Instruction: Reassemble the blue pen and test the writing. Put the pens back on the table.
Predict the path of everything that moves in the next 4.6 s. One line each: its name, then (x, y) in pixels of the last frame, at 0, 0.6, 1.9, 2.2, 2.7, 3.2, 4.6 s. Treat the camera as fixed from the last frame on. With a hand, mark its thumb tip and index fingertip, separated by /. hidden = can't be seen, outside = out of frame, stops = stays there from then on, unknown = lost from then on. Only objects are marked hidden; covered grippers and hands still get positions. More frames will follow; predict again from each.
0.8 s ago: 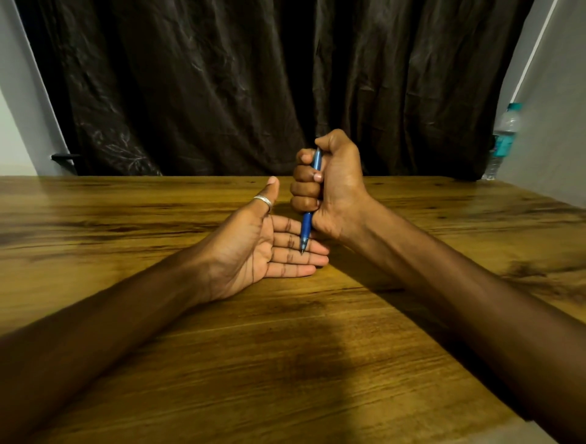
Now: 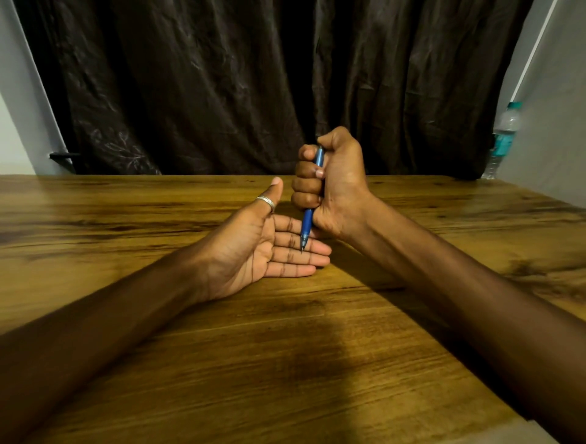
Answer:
blue pen: (311, 200) (311, 199) (311, 199) (312, 198) (313, 197) (319, 193) (289, 175)
left hand: (281, 179)/(317, 238) (281, 179)/(319, 235) (282, 180)/(317, 236) (282, 180)/(319, 235) (295, 189)/(322, 235) (306, 278)/(325, 223) (285, 206)/(294, 211)
right hand: (320, 143)/(312, 158) (319, 141)/(311, 156) (319, 142)/(312, 158) (320, 141)/(311, 156) (321, 138)/(312, 155) (326, 138)/(319, 149) (292, 142)/(281, 160)

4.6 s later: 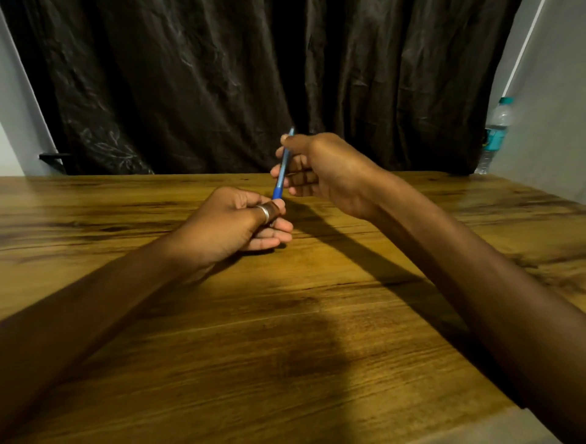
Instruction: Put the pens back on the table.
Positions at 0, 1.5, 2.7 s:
blue pen: (282, 172) (294, 236) (297, 239)
left hand: (279, 204)/(288, 208) (276, 233)/(279, 226) (270, 226)/(268, 217)
right hand: (285, 139)/(274, 158) (283, 225)/(292, 229) (271, 200)/(299, 220)

